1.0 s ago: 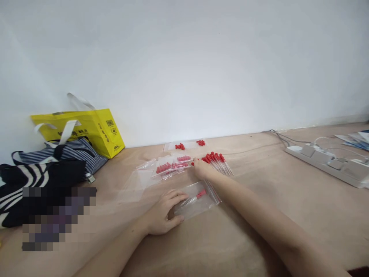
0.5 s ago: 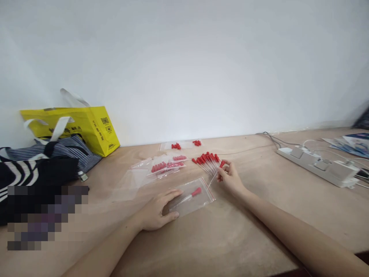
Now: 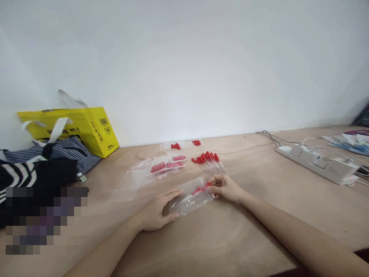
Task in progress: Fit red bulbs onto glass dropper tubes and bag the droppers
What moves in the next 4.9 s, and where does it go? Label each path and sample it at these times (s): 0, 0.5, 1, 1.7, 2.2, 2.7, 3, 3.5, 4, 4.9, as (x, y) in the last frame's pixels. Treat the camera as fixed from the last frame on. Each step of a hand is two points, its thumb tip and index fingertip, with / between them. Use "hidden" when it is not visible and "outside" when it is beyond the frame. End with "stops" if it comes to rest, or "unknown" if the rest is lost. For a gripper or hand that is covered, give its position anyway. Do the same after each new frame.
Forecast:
glass dropper with red bulb: (199, 192) (192, 199) (192, 199) (192, 199) (192, 199) hidden hidden hidden hidden hidden
glass dropper with red bulb: hidden (221, 163) (217, 160) (219, 168) (207, 180) (191, 191) (190, 194) (190, 194) (190, 194) hidden
glass dropper with red bulb: hidden hidden hidden hidden hidden hidden hidden (220, 163) (220, 158) (201, 182)
right hand: (207, 189)/(209, 187) (202, 194)/(208, 197) (210, 157)/(211, 156) (223, 153)/(223, 156) (213, 171)/(216, 174) (199, 182)/(196, 184) (196, 185)/(197, 188) (216, 161)/(218, 160) (217, 155)/(218, 157) (208, 170)/(209, 175)

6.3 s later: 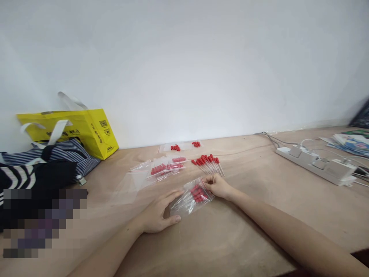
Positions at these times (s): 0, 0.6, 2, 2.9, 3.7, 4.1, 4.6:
glass dropper with red bulb: hidden (221, 166) (222, 175) (213, 182) (198, 198) (195, 199) hidden
right hand: (199, 182)/(200, 188) (221, 165)/(223, 161) (220, 170)/(226, 161) (214, 174)/(217, 173) (208, 192)/(210, 194) (205, 196)/(209, 195) (205, 211)/(205, 205)

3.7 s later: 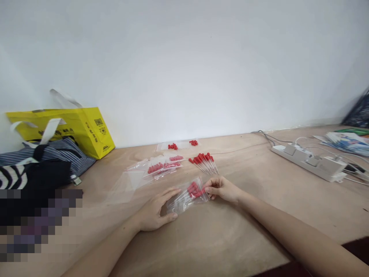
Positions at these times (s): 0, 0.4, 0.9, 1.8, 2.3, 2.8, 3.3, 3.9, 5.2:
clear zip bag: (188, 197) (188, 196) (186, 199) (183, 197) (186, 197) (183, 192) (184, 183) stops
left hand: (176, 215)/(180, 191) (176, 216)/(181, 192) (177, 211)/(182, 193) (175, 206)/(181, 191) (172, 197)/(182, 190) (186, 214)/(190, 205) (175, 198)/(180, 197) (177, 196)/(178, 195) (184, 196)/(187, 197)
right hand: (204, 190)/(206, 192) (202, 194)/(205, 193) (202, 209)/(202, 203) (195, 206)/(197, 201) (207, 196)/(200, 189) (201, 198)/(198, 199) (198, 191)/(200, 195) (195, 189)/(199, 194) (194, 192)/(193, 195)

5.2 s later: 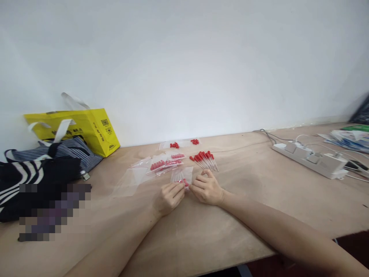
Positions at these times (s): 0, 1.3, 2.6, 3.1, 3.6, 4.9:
clear zip bag: (182, 178) (186, 175) hidden (151, 162) (143, 166) (143, 166)
clear zip bag: hidden hidden hidden hidden (131, 174) (176, 191)
right hand: (193, 186)/(192, 190) (189, 183)/(189, 186) (193, 210)/(182, 193) (192, 208)/(184, 194) (192, 208)/(184, 194) (194, 202)/(187, 180)

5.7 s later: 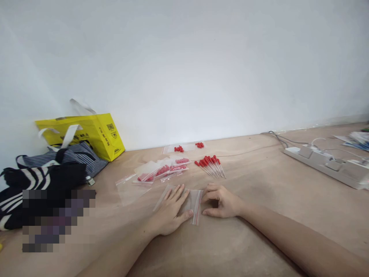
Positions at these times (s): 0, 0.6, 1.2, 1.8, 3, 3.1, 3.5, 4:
clear zip bag: (179, 204) (179, 204) (179, 203) (187, 202) stops
glass dropper with red bulb: hidden hidden hidden (220, 166) (222, 162) (224, 159) (215, 177) (215, 177)
right hand: (205, 216)/(201, 206) (205, 215)/(201, 208) (202, 236)/(191, 216) (205, 205)/(201, 202) (218, 160)/(221, 164) (220, 158)/(220, 161) (212, 174)/(215, 169) (214, 174)/(217, 174)

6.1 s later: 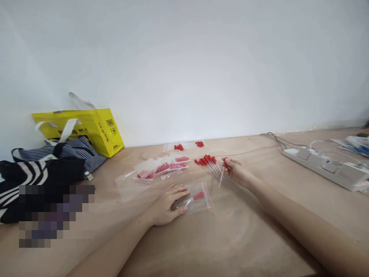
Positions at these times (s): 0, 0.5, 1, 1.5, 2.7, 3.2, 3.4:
glass dropper with red bulb: (223, 172) (214, 182) (197, 197) (190, 198) hidden hidden hidden
glass dropper with red bulb: hidden hidden hidden (218, 166) (213, 181) (193, 198) (191, 199)
right hand: (224, 158)/(223, 160) (220, 170)/(221, 171) (204, 198)/(207, 193) (202, 193)/(205, 197) (214, 176)/(216, 174) (202, 195)/(204, 197) (204, 190)/(205, 194)

